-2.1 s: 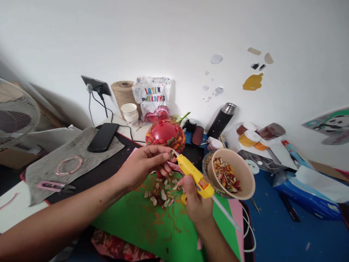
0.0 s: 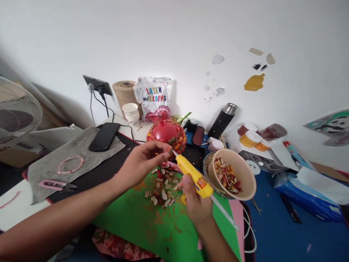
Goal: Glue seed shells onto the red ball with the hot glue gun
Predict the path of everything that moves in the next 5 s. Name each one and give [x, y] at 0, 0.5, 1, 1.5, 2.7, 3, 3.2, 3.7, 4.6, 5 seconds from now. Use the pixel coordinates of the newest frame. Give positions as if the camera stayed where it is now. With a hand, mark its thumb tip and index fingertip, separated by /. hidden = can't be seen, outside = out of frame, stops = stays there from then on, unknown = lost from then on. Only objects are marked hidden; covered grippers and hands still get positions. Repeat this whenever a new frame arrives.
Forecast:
yellow hot glue gun: [194, 176] [193, 176] [192, 176] [191, 176] [209, 168] [208, 170] [208, 170] [204, 171] [195, 171] [193, 172]
left hand: [173, 154]/[171, 152] [173, 153]/[169, 151] [171, 152]/[168, 149] [170, 151]/[167, 148] [156, 136]/[158, 133] [166, 138]/[166, 138] [170, 139]/[167, 140] [170, 138]/[167, 140] [164, 136]/[169, 136] [167, 137]/[166, 137]
right hand: [185, 174]/[180, 188] [182, 174]/[179, 188] [181, 175]/[178, 188] [181, 175]/[175, 184] [205, 165]/[192, 178] [204, 166]/[190, 176] [205, 167]/[189, 176] [200, 169]/[186, 175] [187, 171]/[178, 173] [183, 171]/[177, 179]

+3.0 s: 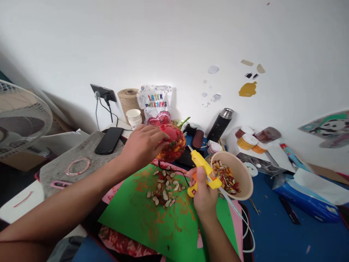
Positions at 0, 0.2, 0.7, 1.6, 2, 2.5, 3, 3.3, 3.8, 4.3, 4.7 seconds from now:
yellow hot glue gun: [205, 170] [208, 170] [205, 171] [196, 171] [193, 171] [192, 169] [191, 165] [184, 165] [177, 172] [181, 187] [179, 176]
left hand: [167, 141]/[167, 141] [170, 141]/[167, 142] [171, 141]/[167, 142] [165, 139]/[169, 139] [168, 140]/[166, 140] [167, 138]/[167, 136] [145, 126]/[150, 126] [121, 134]/[125, 138] [139, 165]/[134, 173] [153, 207]/[156, 211] [154, 218]/[155, 224]
right hand: [201, 166]/[189, 176] [202, 166]/[188, 176] [197, 168]/[185, 175] [186, 170]/[178, 174] [183, 171]/[177, 179] [184, 171]/[177, 174] [191, 169]/[183, 174] [192, 168]/[186, 176] [188, 175]/[185, 182] [202, 188]/[187, 192] [190, 176]/[186, 179]

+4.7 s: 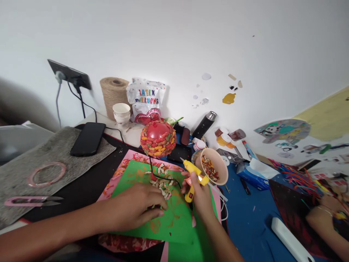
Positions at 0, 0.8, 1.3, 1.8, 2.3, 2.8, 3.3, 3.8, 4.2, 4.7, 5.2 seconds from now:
yellow hot glue gun: [195, 175] [179, 155] [174, 158] [173, 157] stops
red ball covered in seed shells: [158, 138] [158, 138] [158, 138] [158, 138] [159, 140] [149, 130] [147, 129] [141, 119] [154, 126] [154, 130] [151, 137]
left hand: [163, 212]/[163, 217] [147, 206]/[148, 213] [145, 202]/[147, 208] [139, 155]/[143, 156] [152, 143]/[148, 118] [142, 120]/[140, 111] [145, 128]/[140, 109] [123, 102]/[134, 107] [137, 115]/[153, 123] [142, 127]/[154, 130] [139, 126]/[152, 131]
right hand: [190, 172]/[182, 174] [177, 157]/[179, 159] [174, 163]/[177, 157] [179, 159]/[178, 156] [173, 142]/[176, 138] [167, 134]/[166, 132] [166, 132]/[164, 131] [174, 133]/[169, 133] [174, 138]/[175, 129] [171, 145]/[175, 134] [184, 140]/[180, 136]

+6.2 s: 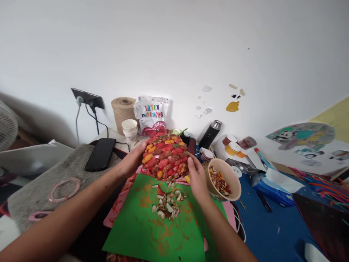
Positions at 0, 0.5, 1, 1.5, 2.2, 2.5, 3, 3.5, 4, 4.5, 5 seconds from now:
red ball covered in seed shells: [166, 156] [177, 167] [178, 171] [168, 159] [159, 131] [153, 121] [156, 122] [173, 136] [179, 145] [177, 147] [166, 146]
left hand: [147, 142]/[158, 143] [158, 152]/[160, 146] [159, 153]/[162, 149] [156, 150]/[155, 146] [156, 142]/[154, 141] [157, 139]/[155, 140] [157, 138]/[154, 142] [163, 154]/[163, 153] [163, 161]/[163, 158] [159, 168]/[161, 138] [153, 153]/[157, 134]
right hand: [189, 156]/[184, 153] [199, 160]/[190, 163] [199, 159]/[189, 162] [194, 154]/[185, 161] [182, 161]/[173, 163] [181, 164]/[171, 166] [183, 159]/[176, 157] [194, 157]/[184, 147] [202, 157]/[193, 161] [196, 156]/[188, 152] [186, 159]/[183, 149]

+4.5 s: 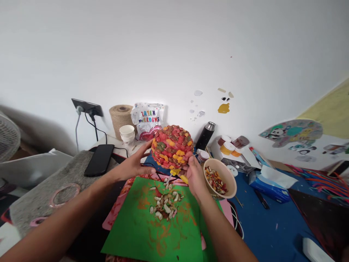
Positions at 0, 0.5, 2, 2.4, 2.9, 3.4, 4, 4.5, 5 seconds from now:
red ball covered in seed shells: [172, 148] [161, 148] [177, 151] [174, 147] [172, 139] [158, 142] [158, 155] [154, 147] [153, 145]
left hand: [155, 169]/[157, 141] [149, 155]/[153, 137] [160, 162]/[164, 135] [156, 155]/[163, 131] [152, 139]/[164, 131] [137, 136]/[154, 142] [138, 148]/[153, 155] [139, 143]/[144, 146] [145, 146]/[143, 141]
right hand: [190, 156]/[183, 153] [180, 159]/[178, 150] [170, 170]/[171, 173] [167, 168]/[168, 170] [168, 165]/[166, 166] [184, 165]/[179, 162] [178, 162]/[175, 159] [185, 166]/[181, 167] [177, 177]/[171, 179]

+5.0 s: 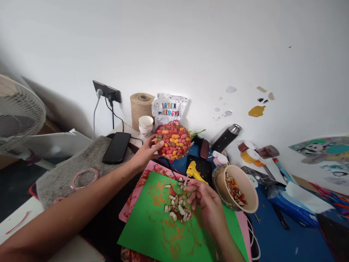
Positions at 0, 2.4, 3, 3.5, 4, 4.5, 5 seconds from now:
red ball covered in seed shells: [172, 141] [165, 135] stops
paper bowl of seed shells: [240, 188] [240, 188] [240, 188] [240, 188] [240, 188] [240, 187] [253, 210]
left hand: [167, 142]/[161, 135] [235, 159]/[236, 162] [227, 156]/[226, 158] [227, 156]/[224, 159] [230, 162]/[228, 164] [241, 170]/[233, 168] [239, 185]/[231, 186]
right hand: [201, 183]/[191, 182] [230, 210]/[210, 213] [235, 220]/[214, 219] unknown

